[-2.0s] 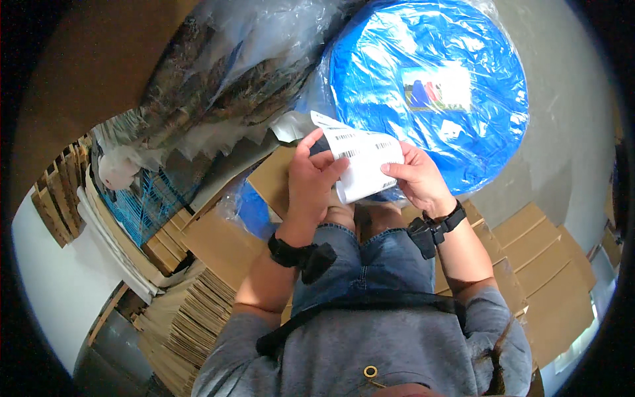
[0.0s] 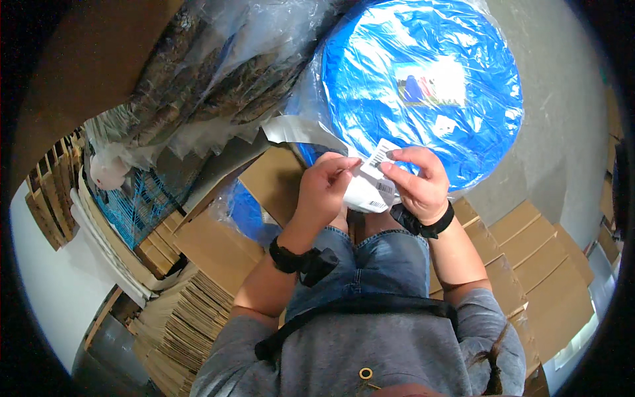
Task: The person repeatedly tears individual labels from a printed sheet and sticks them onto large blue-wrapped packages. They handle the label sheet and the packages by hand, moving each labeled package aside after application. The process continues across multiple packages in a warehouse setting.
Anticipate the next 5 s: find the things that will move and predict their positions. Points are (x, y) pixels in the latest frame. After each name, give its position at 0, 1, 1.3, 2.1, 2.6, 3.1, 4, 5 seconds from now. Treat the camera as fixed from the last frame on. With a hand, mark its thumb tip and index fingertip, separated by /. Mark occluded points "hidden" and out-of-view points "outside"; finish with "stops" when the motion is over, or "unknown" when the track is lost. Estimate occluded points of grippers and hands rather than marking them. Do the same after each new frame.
white barcode label sheet: (363, 191) (363, 203) (361, 206) (340, 148) (343, 156) (342, 155) (338, 157) (340, 160)
small white barcode label: (380, 158) (370, 187) (368, 181) (368, 152) (419, 114) stops
left hand: (348, 172)/(355, 163) (353, 164)/(362, 174) (356, 173)/(359, 177) (353, 162)/(348, 156) (336, 162)/(333, 156) (335, 161)/(332, 156) (329, 163)/(326, 158) (328, 167)/(327, 162)
right hand: (390, 175)/(386, 165) (378, 190)/(386, 163) (375, 185)/(383, 158) (387, 151)/(391, 152) (430, 115)/(432, 121) (427, 117)/(429, 122) (409, 130)/(422, 111) (381, 152)/(392, 121)

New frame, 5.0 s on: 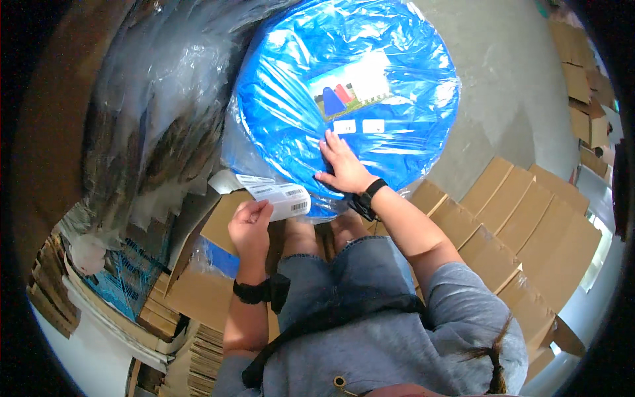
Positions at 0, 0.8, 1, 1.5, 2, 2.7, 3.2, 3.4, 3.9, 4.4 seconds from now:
white barcode label sheet: (278, 198) (271, 217) (271, 255) (230, 339) outside (330, 393) (289, 353) (268, 338) (359, 174) (436, 73)
round blue wrapped package: (346, 99) (358, 98) (376, 104) (398, 135) (348, 257) (277, 276) (261, 231) stops
small white barcode label: (344, 126) (337, 124) (335, 128) (342, 147) (301, 302) (291, 286) (287, 281) hidden hidden hidden
left hand: (269, 208)/(266, 203) (264, 244)/(258, 240) (261, 291)/(255, 288) (238, 393)/(231, 388) outside outside (305, 374)/(302, 377) (297, 362)/(284, 369) (367, 217)/(314, 196) (434, 84)/(380, 67)
right hand: (320, 172)/(322, 139) (446, 122)/(440, 119) (465, 131)/(452, 125) (495, 148)/(479, 120) (471, 288)/(427, 234) (281, 290)/(272, 289) (294, 249)/(294, 240) (304, 262)/(300, 258) (411, 154)/(373, 141) (456, 79)/(435, 51)

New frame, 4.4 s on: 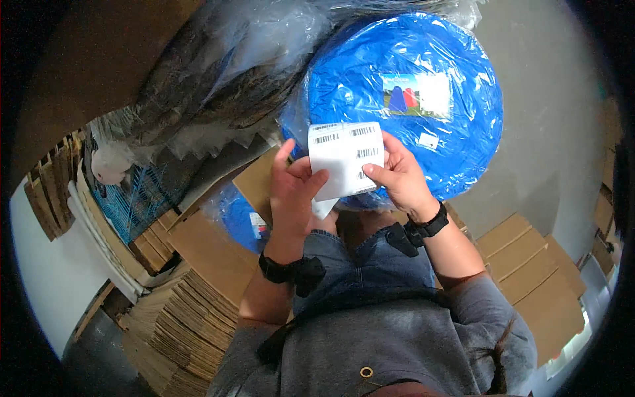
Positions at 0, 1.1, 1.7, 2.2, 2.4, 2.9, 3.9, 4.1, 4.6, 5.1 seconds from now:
white barcode label sheet: (345, 157) (327, 149) (337, 164) (339, 199) (341, 214) (321, 170) (322, 162) (319, 163) stops
small white barcode label: hidden hidden (354, 155) (353, 184) (347, 189) (345, 168) (404, 137) stops
left hand: (325, 172)/(296, 143) (339, 175)/(334, 175) (334, 178)/(335, 177) (333, 178)/(340, 178) (333, 177)/(341, 184) (327, 166)/(332, 168) (323, 173)/(318, 171) (319, 175)/(315, 175) stops
right hand: (366, 166)/(365, 131) (349, 170)/(352, 165) (365, 151)/(366, 152) (363, 183)/(356, 182) (355, 190)/(348, 188) (363, 173)/(363, 172) (415, 140)/(415, 145) (415, 137)/(416, 141) (416, 135)/(418, 139) (421, 139)/(431, 133)

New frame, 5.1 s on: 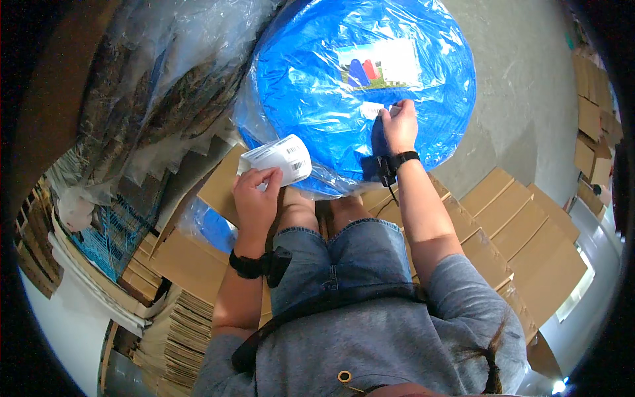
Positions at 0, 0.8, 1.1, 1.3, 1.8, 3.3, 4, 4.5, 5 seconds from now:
white barcode label sheet: (278, 160) (276, 162) (276, 163) (270, 166) (258, 194) (234, 324) outside outside (262, 363)
round blue wrapped package: (366, 83) (366, 83) (366, 83) (366, 80) (365, 79) (432, 116) (306, 352) (258, 303) (258, 224)
small white barcode label: (372, 110) (376, 112) (371, 111) (371, 111) (368, 108) (398, 149) (305, 394) (281, 309) (271, 257)
left hand: (279, 173)/(275, 173) (274, 176)/(270, 175) (272, 178)/(269, 176) (264, 183)/(262, 181) (256, 219)/(254, 218) (233, 366)/(232, 359) outside outside (283, 372)/(275, 374)
right hand: (389, 113)/(399, 105) (343, 129)/(363, 102) (363, 140)/(379, 112) (436, 115)/(462, 118) (452, 106)/(455, 108) (517, 126)/(507, 108) outside/(305, 376) (262, 328)/(255, 327) (283, 227)/(285, 218)

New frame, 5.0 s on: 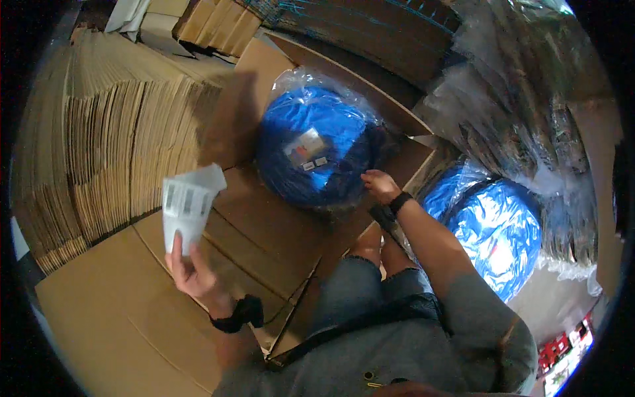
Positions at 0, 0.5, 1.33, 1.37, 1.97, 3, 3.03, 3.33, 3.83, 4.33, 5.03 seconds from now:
white barcode label sheet: (189, 204) (408, 150) (512, 248) (511, 247) (506, 230) (501, 242) (495, 239) (485, 247) (487, 241) (486, 219) (473, 208)
round blue wrapped package: (493, 238) (498, 249) (483, 247) stops
small white barcode label: hidden hidden hidden hidden hidden (506, 251) (507, 254) (494, 264) (477, 249) (475, 245) (462, 247)
left hand: (189, 249)/(177, 236) (378, 202)/(365, 182) (497, 264)/(519, 225) (498, 260)/(516, 222) (495, 241)/(493, 237) (483, 245)/(489, 241) (482, 244)/(487, 243) (484, 243)/(485, 247) (485, 243)/(481, 244) (475, 240)/(476, 235) (462, 222)/(462, 217)
right hand: (361, 175)/(362, 173) (450, 234)/(457, 226) (511, 265)/(510, 254) (509, 265)/(510, 253) (504, 259)/(511, 248) (514, 260)/(513, 259) (515, 261)/(514, 259) (504, 272)/(507, 267) (505, 259)/(504, 253) (489, 254)/(488, 253) (469, 250)/(469, 250)

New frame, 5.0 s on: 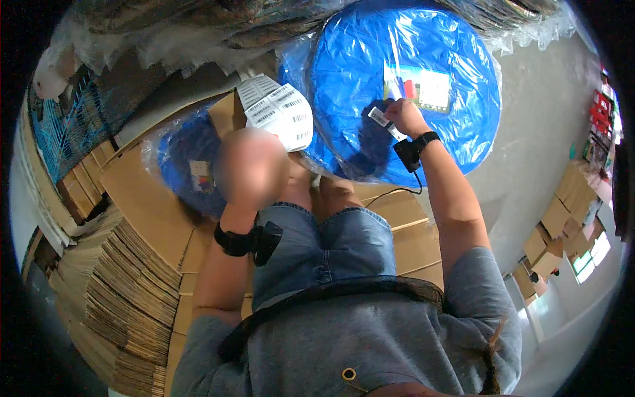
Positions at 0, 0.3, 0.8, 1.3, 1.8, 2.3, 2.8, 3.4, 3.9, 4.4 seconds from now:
white barcode label sheet: (278, 113) (280, 112) (280, 114) (279, 112) (280, 111) (286, 104) (287, 107) (223, 151) (209, 312) (233, 382)
round blue wrapped package: (406, 94) (406, 94) (406, 94) (406, 94) (406, 94) (406, 94) (399, 88) (426, 104) (442, 119) (380, 169)
small white barcode label: (379, 117) (381, 118) (382, 118) (381, 117) (381, 118) (381, 118) (362, 115) (382, 118) (396, 131) (322, 252)
left hand: (279, 144)/(274, 138) (279, 140)/(276, 135) (280, 141)/(276, 136) (279, 140)/(275, 135) (275, 140)/(272, 136) (275, 140)/(271, 135) (271, 140)/(265, 135) (197, 216)/(194, 208) (208, 371)/(196, 369) outside
right hand: (388, 115)/(388, 115) (389, 118)/(391, 116) (389, 117)/(391, 116) (389, 115)/(393, 109) (357, 157)/(361, 127) (366, 142)/(367, 120) (463, 142)/(470, 151) (483, 162)/(480, 158) (513, 160)/(506, 143) (497, 237)/(478, 206)

